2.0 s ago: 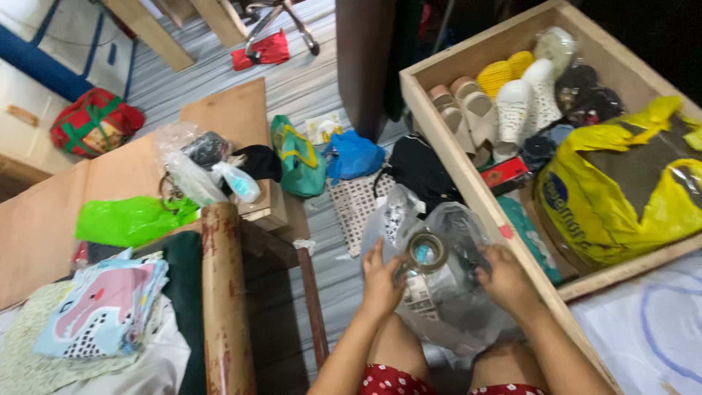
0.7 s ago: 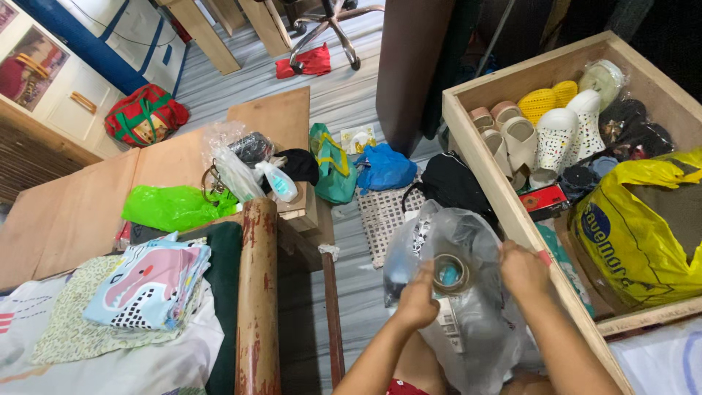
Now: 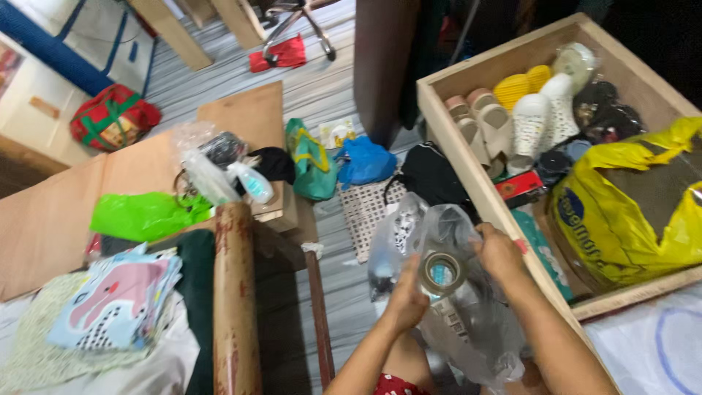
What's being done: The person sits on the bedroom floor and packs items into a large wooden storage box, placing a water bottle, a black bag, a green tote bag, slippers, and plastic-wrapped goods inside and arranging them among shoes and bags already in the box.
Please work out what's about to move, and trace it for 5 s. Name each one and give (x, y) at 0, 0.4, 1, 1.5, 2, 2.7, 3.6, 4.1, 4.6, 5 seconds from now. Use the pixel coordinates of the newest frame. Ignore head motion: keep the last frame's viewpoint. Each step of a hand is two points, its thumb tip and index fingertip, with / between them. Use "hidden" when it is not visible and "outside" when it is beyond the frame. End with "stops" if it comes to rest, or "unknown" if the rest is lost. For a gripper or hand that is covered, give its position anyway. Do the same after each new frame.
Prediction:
translucent plastic bag with tape rolls: (463, 298) (466, 298) (473, 285) (453, 282) (455, 293) (454, 294) (451, 281) (447, 282) (453, 292) (447, 299)
left hand: (419, 295)/(415, 255) (428, 278)/(437, 270) (486, 275)/(484, 258) (423, 287)/(428, 278) (443, 294)/(454, 264) (444, 284)/(452, 264) (441, 292)/(432, 271) (450, 288)/(436, 240) (445, 267)/(439, 271) (430, 278)/(422, 269)
right hand: (474, 243)/(481, 228) (483, 241)/(485, 241) (435, 249)/(436, 232) (422, 250)/(428, 227) (467, 314)/(474, 272) (449, 285)/(445, 268) (444, 256)/(450, 250) (444, 254)/(459, 257) (444, 276)/(453, 237) (447, 271)/(456, 266)

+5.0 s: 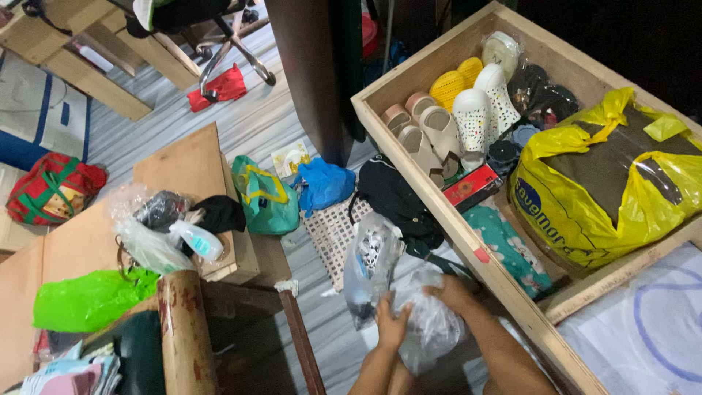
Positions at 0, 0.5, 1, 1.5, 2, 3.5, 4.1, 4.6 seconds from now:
translucent plastic bag with tape rolls: (426, 318) (425, 303) (527, 203) (521, 238) (526, 251) (525, 252) (539, 250) (539, 250)
left hand: (404, 300)/(395, 292) (374, 298)/(391, 291) (454, 167)/(436, 146) (509, 217)/(500, 191) (501, 256)/(519, 230) (502, 251)/(512, 215) (371, 244)/(360, 224) (400, 201)/(393, 201)
right hand: (421, 288)/(428, 279) (451, 256)/(446, 252) (606, 203)/(588, 187) (551, 232)/(542, 230) (540, 251)/(545, 249) (522, 235)/(519, 232) (418, 229)/(402, 200) (412, 218)/(398, 193)

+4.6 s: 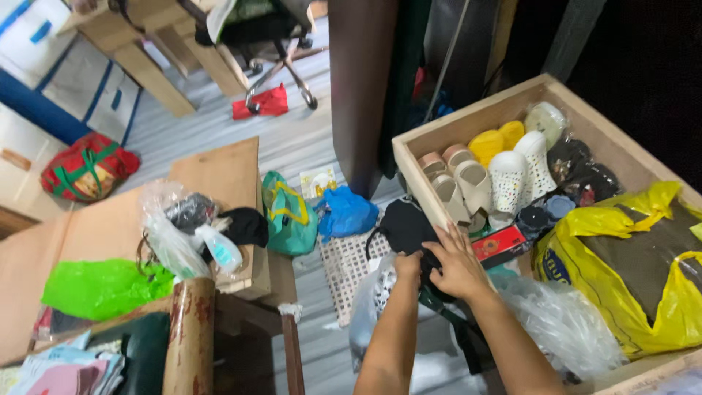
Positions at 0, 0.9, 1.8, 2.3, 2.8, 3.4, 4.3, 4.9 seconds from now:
black fabric bag: (411, 236) (412, 284) (419, 315) (436, 330) (429, 326) (438, 332) (438, 329) (432, 317)
left hand: (422, 247)/(415, 245) (405, 298)/(396, 300) (382, 340)/(359, 307) (406, 370)/(387, 311) (403, 375)/(379, 314) (407, 364)/(381, 309) (406, 357)/(391, 300) (401, 353)/(387, 295)
right hand: (435, 270)/(425, 242) (420, 289)/(417, 267) (465, 322)/(464, 284) (460, 332)/(457, 305) (439, 343)/(436, 330) (453, 378)/(448, 369) (433, 313)/(438, 291) (419, 289)/(432, 287)

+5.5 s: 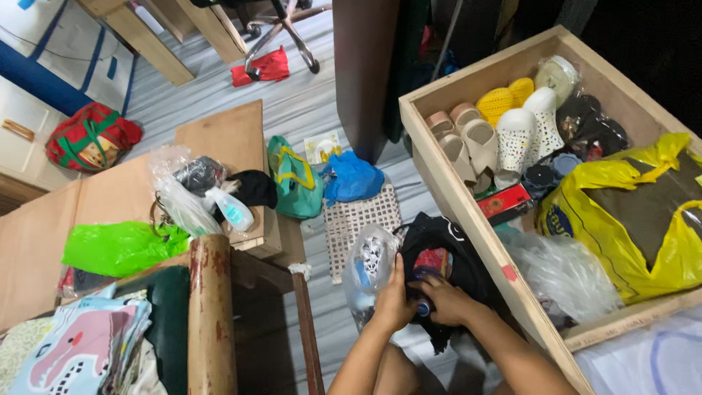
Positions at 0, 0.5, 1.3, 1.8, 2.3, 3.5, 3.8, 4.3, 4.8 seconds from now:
black fabric bag: (441, 274) (439, 270) (440, 276) (447, 280) (437, 280) (446, 291) (429, 261) (407, 232) (407, 232)
water bottle with blue label: (423, 290) (417, 291) (420, 271) (420, 271) (420, 271) (434, 264) (422, 239) hidden hidden
left hand: (410, 307)/(392, 257) (407, 304)/(391, 257) (400, 291)/(384, 247) (413, 284)/(415, 252) (404, 283)/(401, 254) (416, 275)/(405, 239) (423, 258)/(405, 224) (304, 199)/(294, 172) (194, 237)/(184, 225)
right hand: (432, 317)/(410, 282) (420, 281)/(406, 272) (461, 233)/(451, 233) (470, 225)/(452, 230) (464, 288)/(466, 272) (451, 248)/(442, 240) (436, 226)/(428, 223) (319, 182)/(311, 176) (206, 218)/(207, 206)

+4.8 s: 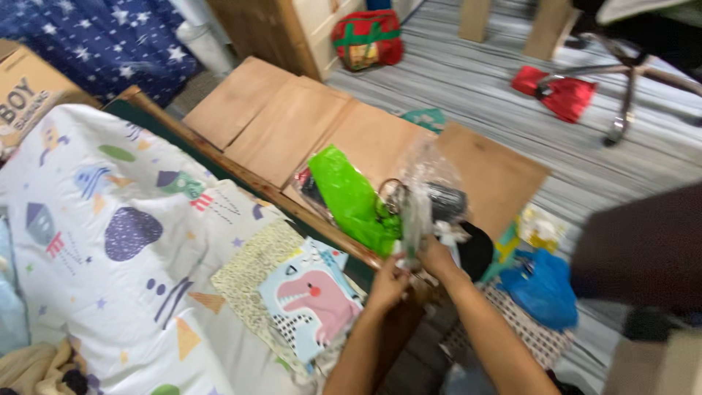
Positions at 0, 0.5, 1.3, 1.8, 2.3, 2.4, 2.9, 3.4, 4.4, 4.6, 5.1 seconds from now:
clear plastic packet with pale contents: (415, 219) (421, 212) (385, 220) (393, 222) (391, 224) (392, 224) (394, 224) (392, 241) stops
black item in clear plastic wrap: (443, 201) (443, 201) (443, 201) (443, 196) (441, 197) (450, 196) (514, 204) (578, 326) outside outside outside
left hand: (406, 276)/(404, 255) (411, 276)/(407, 257) (397, 250)/(395, 226) (408, 247)/(393, 219) (411, 249)/(395, 222) (410, 249)/(395, 222) (431, 257)/(423, 233) (592, 346)/(565, 304) outside outside outside
right hand: (417, 252)/(423, 237) (415, 235)/(419, 228) (436, 233)/(435, 226) (447, 205)/(468, 182) (445, 218)/(460, 194) (451, 216)/(469, 197) (505, 230)/(531, 216) (563, 380)/(613, 351) outside outside outside

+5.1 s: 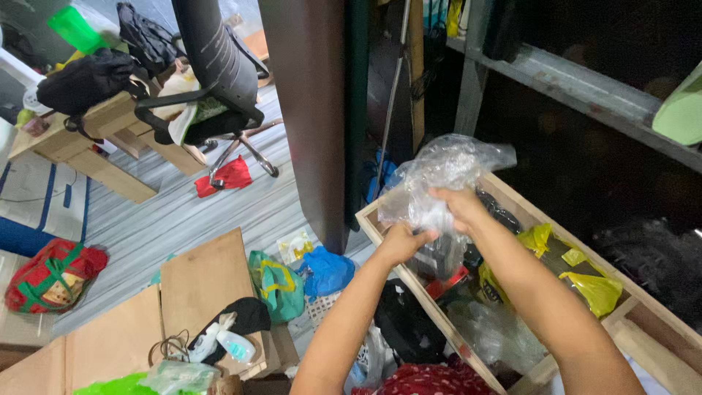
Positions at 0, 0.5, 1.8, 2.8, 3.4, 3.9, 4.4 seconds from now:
black item in clear plastic wrap: (437, 236) (453, 244) (460, 298) (460, 314) (462, 316) (455, 322) (451, 316)
left hand: (436, 235)/(433, 221) (440, 219)/(438, 209) (433, 287)/(428, 272) (446, 305)/(451, 300) stops
right hand: (432, 188)/(433, 181) (459, 218)/(455, 218) (458, 285)/(458, 280) (441, 292)/(439, 294) (456, 319)/(453, 314) (446, 322)/(442, 314) (442, 302)/(445, 297)

